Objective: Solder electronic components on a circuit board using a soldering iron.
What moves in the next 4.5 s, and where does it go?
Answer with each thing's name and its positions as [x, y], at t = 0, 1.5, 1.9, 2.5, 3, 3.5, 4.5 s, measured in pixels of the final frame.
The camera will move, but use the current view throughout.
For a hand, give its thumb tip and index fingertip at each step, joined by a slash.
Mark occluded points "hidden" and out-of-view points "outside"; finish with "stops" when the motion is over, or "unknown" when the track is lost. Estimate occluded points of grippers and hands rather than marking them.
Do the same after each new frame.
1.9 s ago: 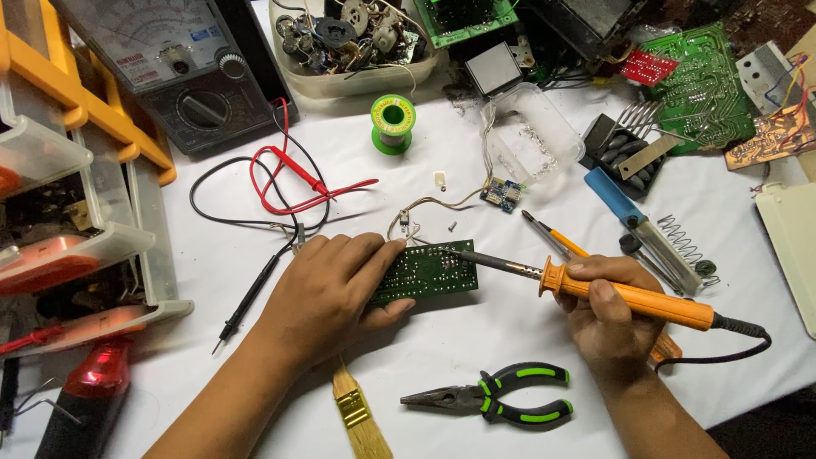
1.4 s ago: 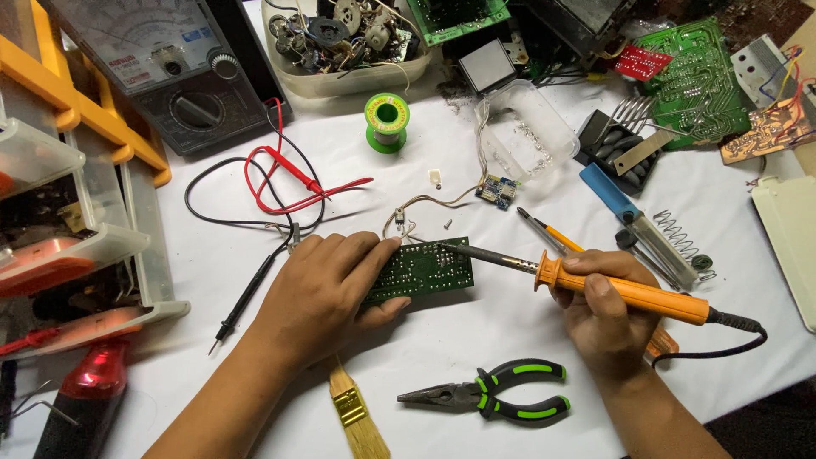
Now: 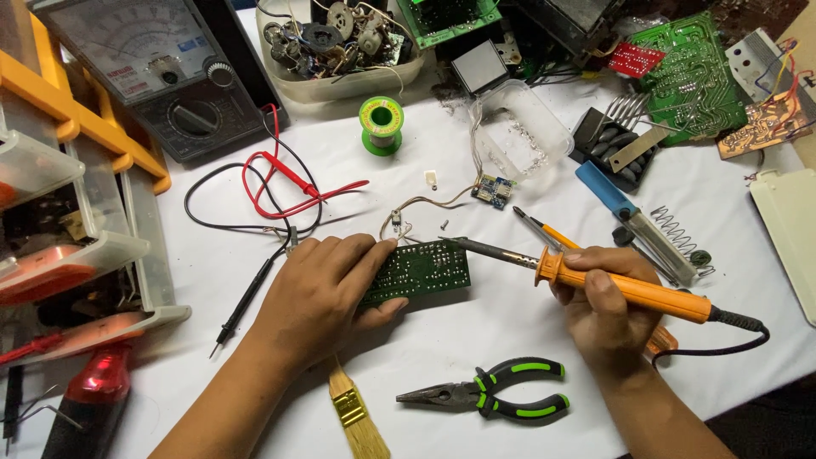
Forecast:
orange-handled soldering iron: [573, 274] [654, 225] [675, 184] [625, 208] [647, 211] [585, 254] [557, 262]
dark green rectangular circuit board with wires: [409, 270] [392, 285] [392, 285] [392, 285] [403, 284] [404, 278] [409, 273]
left hand: [407, 296]/[390, 242] [281, 454]/[236, 398] [207, 456]/[193, 455] [272, 350]/[270, 284] [387, 290]/[377, 255] [405, 302]/[391, 240] [408, 300]/[393, 240]
right hand: [594, 277]/[575, 265] [683, 218]/[655, 211] [711, 176]/[673, 170] [653, 200]/[626, 199] [686, 198]/[646, 193] [606, 235]/[581, 238] [570, 243]/[547, 253]

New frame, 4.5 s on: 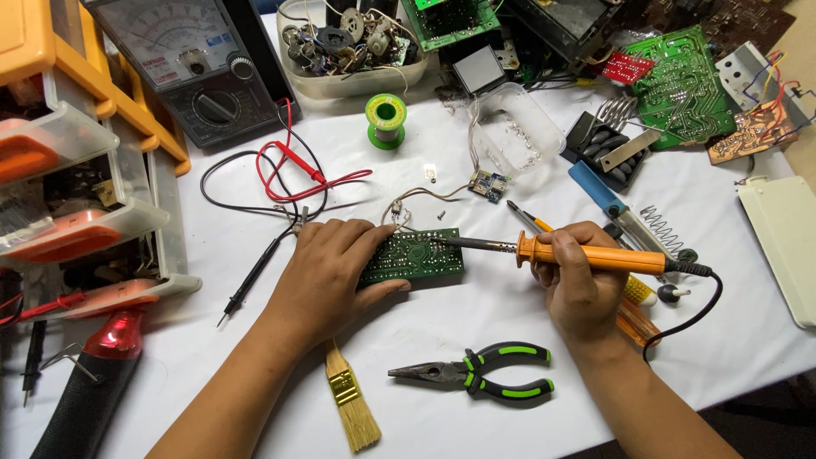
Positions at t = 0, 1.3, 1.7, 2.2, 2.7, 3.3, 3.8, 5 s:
orange-handled soldering iron: [548, 254] [550, 253] [548, 254] [550, 256] [550, 255] [550, 255] [555, 249] [680, 138]
right hand: [560, 235]/[540, 245] [565, 236]/[544, 247] [561, 237]/[542, 247] [567, 239]/[545, 247] [565, 239]/[543, 247] [565, 239]/[543, 247] [575, 235]/[552, 239] [695, 136]/[682, 139]

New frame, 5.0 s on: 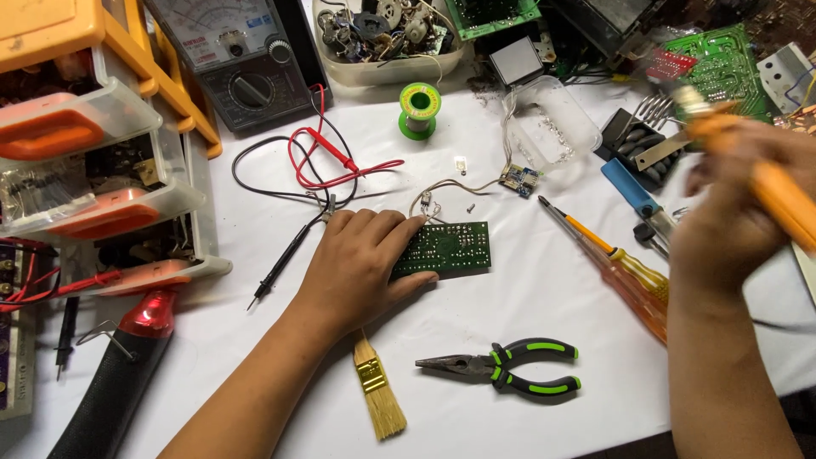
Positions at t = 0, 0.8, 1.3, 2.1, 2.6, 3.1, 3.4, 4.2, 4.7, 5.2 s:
orange-handled soldering iron: [733, 138] [589, 252] [585, 249] [586, 250] [587, 250] [584, 251] [583, 251] stops
right hand: [751, 136]/[735, 140] [610, 235]/[585, 241] [605, 231]/[580, 238] [604, 230]/[579, 240] [606, 231]/[580, 241] [601, 232]/[577, 242] [598, 232]/[573, 240] [602, 239]/[574, 247] [595, 236]/[571, 244] [597, 234]/[572, 244]

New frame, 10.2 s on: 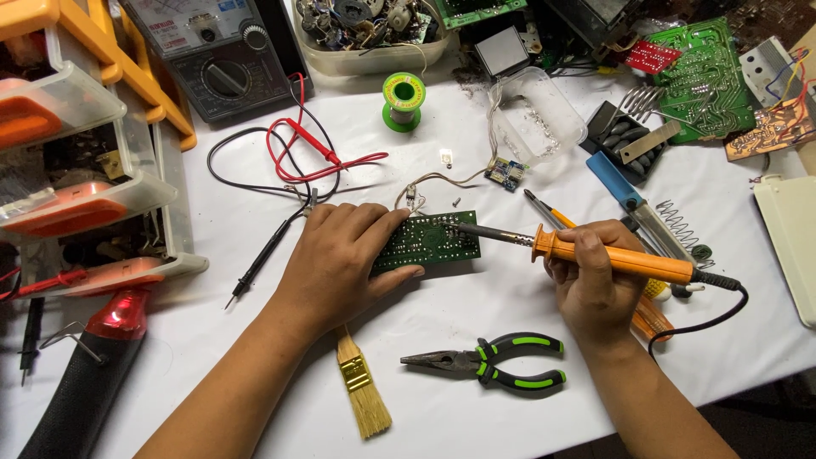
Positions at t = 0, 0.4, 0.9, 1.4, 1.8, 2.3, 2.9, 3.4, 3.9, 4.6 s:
orange-handled soldering iron: [566, 250] [571, 250] [598, 247] [626, 245] [643, 246] [645, 248] [603, 249] [582, 244] stops
dark green rectangular circuit board with wires: [421, 241] [421, 241] [414, 228] [427, 245] [436, 248] [436, 250] [434, 228] stops
left hand: [416, 267]/[406, 210] [416, 267]/[407, 211] [415, 255]/[399, 206] [418, 262]/[415, 237] [437, 237]/[431, 218] [439, 235]/[438, 236] [430, 215]/[430, 209] [424, 205]/[424, 208] stops
right hand: [585, 236]/[561, 245] [588, 236]/[568, 244] [628, 234]/[596, 240] [656, 233]/[639, 242] [679, 235]/[655, 241] [681, 235]/[657, 241] [632, 230]/[607, 243] [602, 229]/[581, 238] stops

